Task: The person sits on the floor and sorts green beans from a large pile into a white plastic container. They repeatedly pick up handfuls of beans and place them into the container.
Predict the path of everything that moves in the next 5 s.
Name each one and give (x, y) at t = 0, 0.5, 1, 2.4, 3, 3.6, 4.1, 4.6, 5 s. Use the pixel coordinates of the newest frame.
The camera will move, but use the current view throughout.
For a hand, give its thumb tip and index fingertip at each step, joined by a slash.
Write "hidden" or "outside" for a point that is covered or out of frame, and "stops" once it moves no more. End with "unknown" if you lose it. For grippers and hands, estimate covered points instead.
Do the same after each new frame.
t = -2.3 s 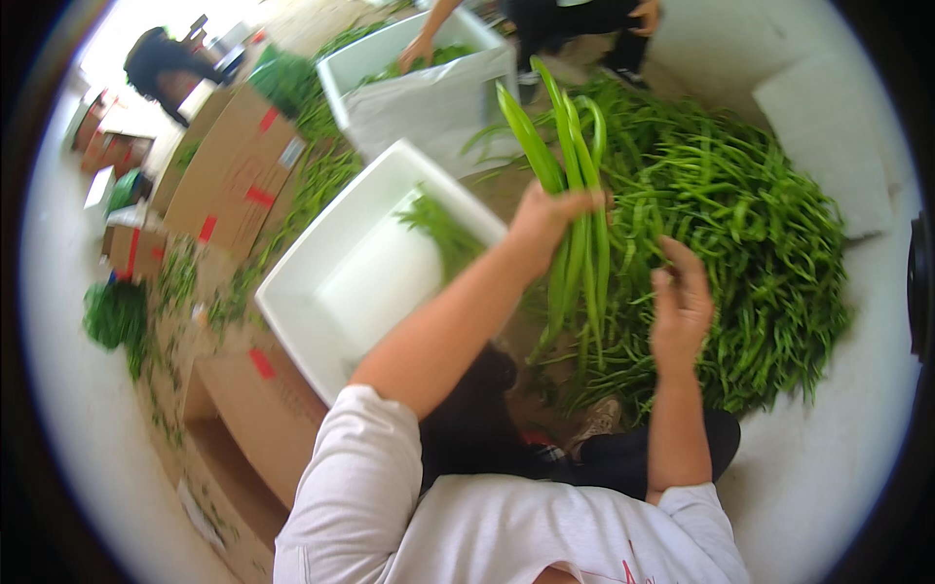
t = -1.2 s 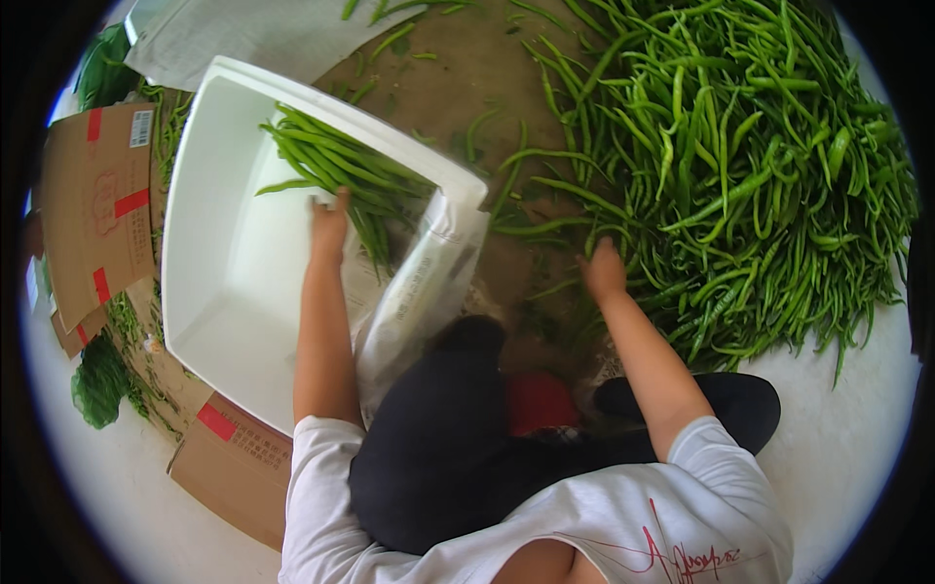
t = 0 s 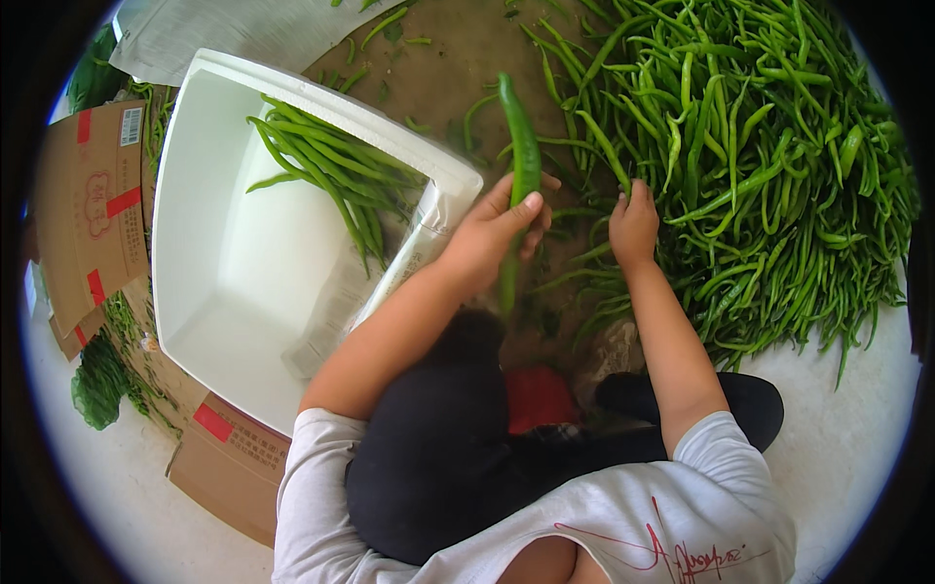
bunch of long green peppers: (522, 190) (544, 255) (536, 201) (595, 501) (315, 416) (214, 475) (584, 368) (582, 317) (658, 331)
left hand: (541, 202)/(558, 193) (534, 307)/(555, 307) (580, 226)/(587, 207) outside/(496, 559) (233, 222)/(346, 131) (412, 468)/(457, 294) (685, 351)/(636, 316) (674, 302)/(639, 278) (749, 313)/(716, 289)
right hand: (617, 205)/(615, 189) (605, 215)/(598, 198) (661, 303)/(642, 304) (572, 529)/(565, 507) (552, 238)/(555, 221) (527, 155)/(520, 136) (688, 134)/(700, 113) (660, 175)/(671, 170) (858, 258)/(844, 216)

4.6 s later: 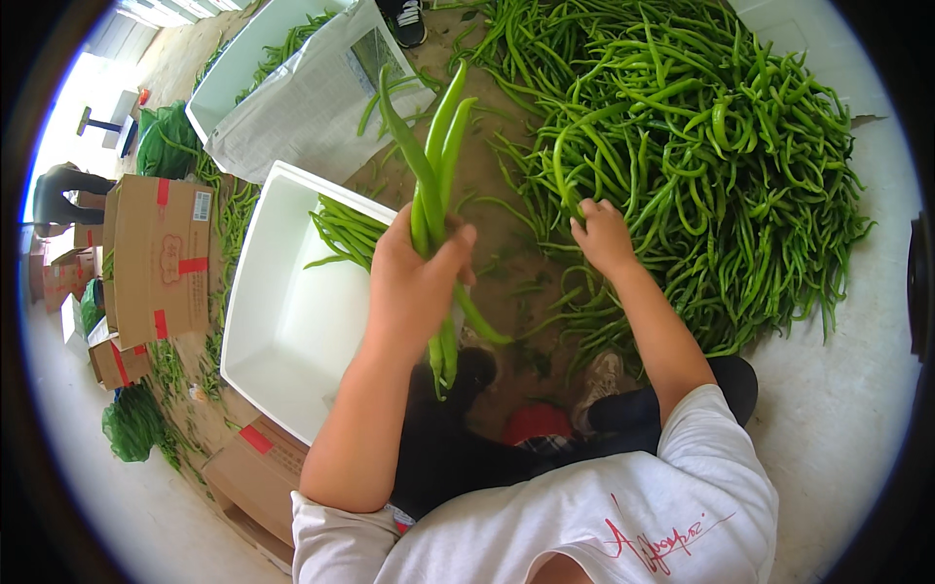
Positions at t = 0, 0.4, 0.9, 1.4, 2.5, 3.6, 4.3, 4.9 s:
bunch of long green peppers: (434, 241) (466, 243) (566, 313) (442, 462) (542, 438) (480, 230) (555, 240) (631, 306)
left hand: (469, 231)/(459, 229) (508, 226)/(497, 226) (619, 337)/(598, 297) (496, 483)/(459, 446) (578, 446)/(564, 413) (497, 182)/(496, 187) (572, 222)/(558, 210) (590, 290)/(632, 269)
right hand: (576, 217)/(585, 212) (674, 186)/(647, 168) (680, 294)/(646, 249) (660, 469)/(615, 435) (632, 386)/(586, 370) (638, 203)/(635, 187) (561, 277)/(556, 243) (631, 275)/(610, 271)

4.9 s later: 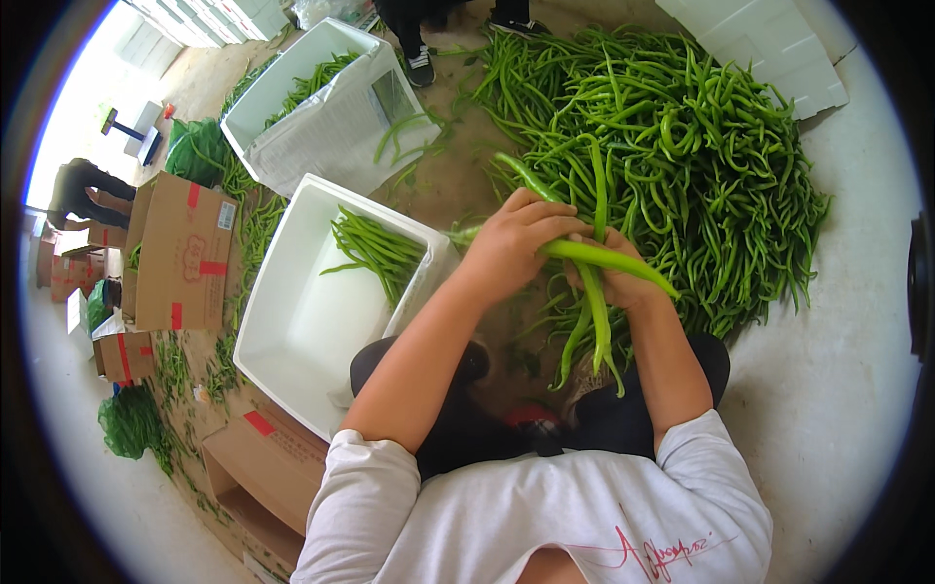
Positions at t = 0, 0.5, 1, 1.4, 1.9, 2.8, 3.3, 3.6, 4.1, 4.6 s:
bunch of long green peppers: (581, 255) (545, 218) (547, 241) (440, 200) (452, 208) (561, 233) (326, 202) (306, 294) (367, 267) (371, 262)
left hand: (548, 245)/(574, 221) (555, 219)/(549, 213) (564, 246)/(558, 224) (461, 189)/(458, 183) (475, 196)/(470, 191) (572, 248)/(588, 212) (279, 194)/(295, 166) (284, 268)/(294, 262) (370, 267)/(363, 266) (378, 264)/(370, 272)
right hand: (578, 232)/(565, 234) (563, 250)/(559, 235) (593, 197)/(576, 187) (566, 230)/(571, 220) (579, 219)/(585, 220) (602, 102)/(581, 110) (483, 502)/(428, 462) (456, 532)/(383, 504) (486, 321)/(467, 270) (489, 322)/(482, 281)

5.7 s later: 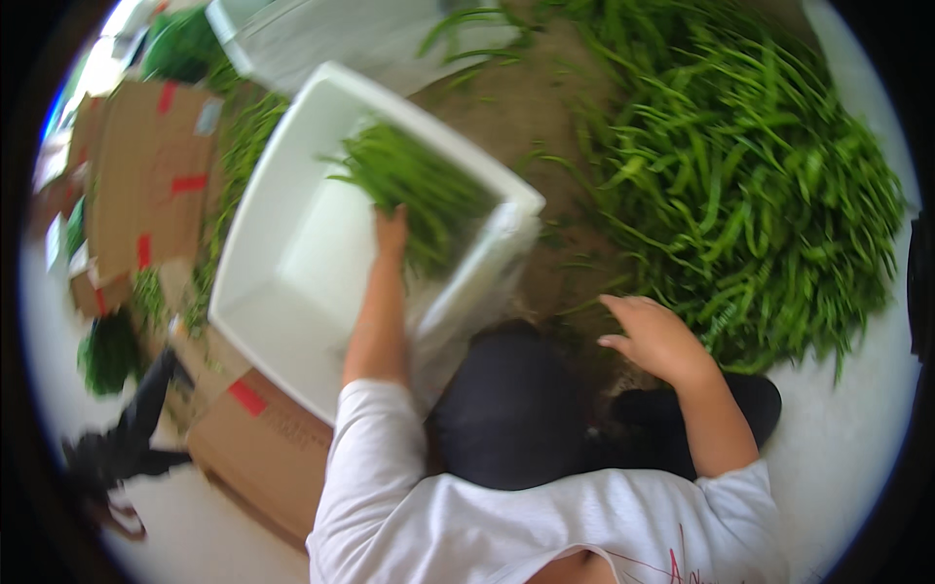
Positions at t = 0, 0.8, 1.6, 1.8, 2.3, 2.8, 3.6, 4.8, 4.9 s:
bunch of long green peppers: hidden hidden (727, 307) (713, 360) (703, 270) (696, 245) (598, 495) (294, 570) (307, 575)
left hand: (403, 205)/(381, 205) (497, 198)/(476, 145) (744, 332)/(743, 303) (723, 382)/(724, 356) (724, 277)/(697, 299) (722, 261)/(704, 255) (569, 508)/(601, 502) (315, 577)/(308, 556) (310, 579)/(308, 555)
right hand: (609, 340)/(611, 298) (683, 199)/(701, 188) (764, 349)/(753, 340) (730, 380)/(738, 368) (718, 236)/(729, 237) (758, 255)/(751, 268) (835, 432)/(815, 431) outside/(356, 573) outside/(376, 582)

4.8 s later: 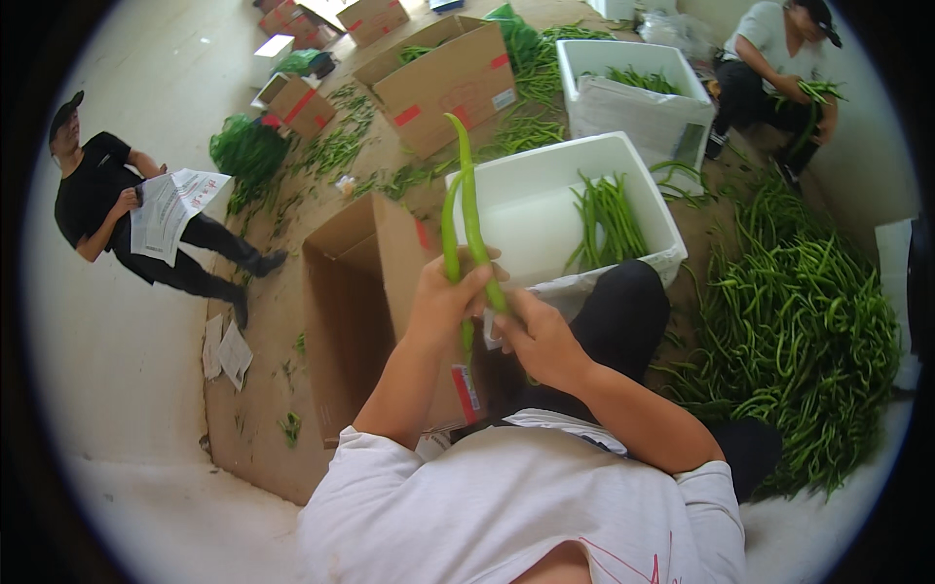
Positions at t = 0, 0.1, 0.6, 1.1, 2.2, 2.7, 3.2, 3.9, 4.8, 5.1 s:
bunch of long green peppers: (467, 251) (498, 249) (713, 232) (768, 247) (767, 290) (300, 204) (385, 293) (343, 276) (420, 300) (396, 303)
open cardboard box with red tape: (377, 314) (377, 314) (377, 314) (377, 314) (377, 314) (377, 314) (417, 315) (377, 323) (400, 304) (389, 292)
left hand: (486, 264)/(492, 256) (511, 243)/(521, 239) (728, 202)/(729, 218) (780, 249)/(775, 249) (783, 304)/(774, 299) (330, 217)/(306, 220) (415, 290)/(399, 289) (346, 299)/(339, 282) (442, 316)/(419, 299) (421, 310)/(398, 302)
right hand: (499, 316)/(493, 309) (531, 311)/(517, 315) (703, 320)/(686, 317) (762, 370)/(768, 366) (757, 331)/(773, 312) (749, 366)/(754, 357) (739, 370)/(741, 361) (733, 375)/(735, 365) (700, 397)/(706, 391) (724, 391)/(730, 387)

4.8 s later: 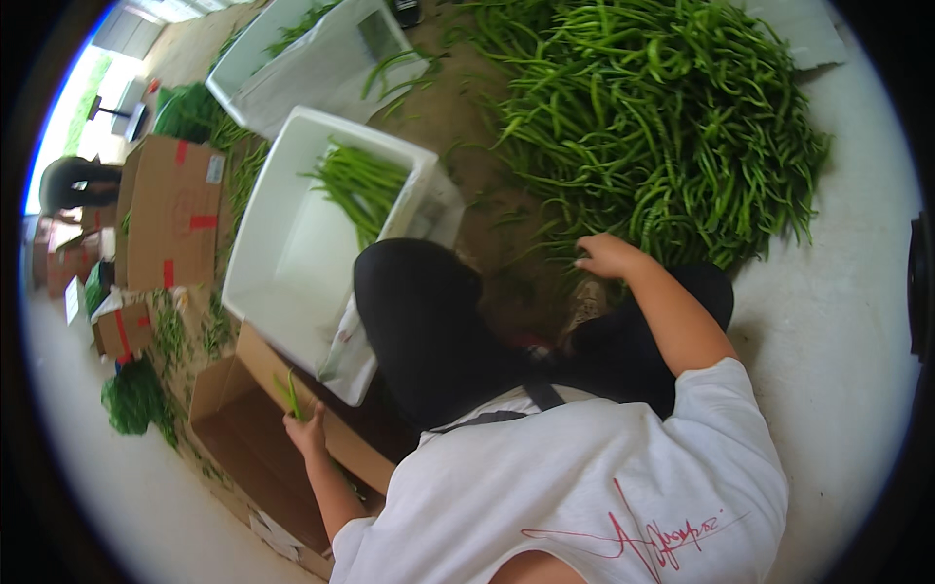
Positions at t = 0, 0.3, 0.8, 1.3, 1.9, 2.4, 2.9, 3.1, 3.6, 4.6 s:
bunch of long green peppers: (297, 409) (292, 420) (283, 448) (204, 257) (559, 151) (542, 141) (546, 129) (536, 121) (561, 145) (479, 99)
open cardboard box with red tape: (285, 435) (278, 425) (261, 422) (251, 368) stops
left hand: (320, 403)/(297, 407) (310, 406)/(293, 416) (284, 430)/(282, 435) (233, 224)/(224, 224) (605, 149)/(592, 143) (562, 128)/(561, 137) (575, 129)/(571, 121) (569, 135)/(557, 121) (591, 164)/(580, 149) (506, 80)/(496, 73)
right hand: (579, 264)/(583, 249) (602, 233)/(607, 221) (627, 167)/(619, 148) (652, 155)/(642, 145) (655, 123)/(643, 122) (709, 144)/(698, 162) (563, 230)/(541, 200) (589, 166)/(588, 130) (629, 119)/(614, 116) (647, 156)/(643, 151)

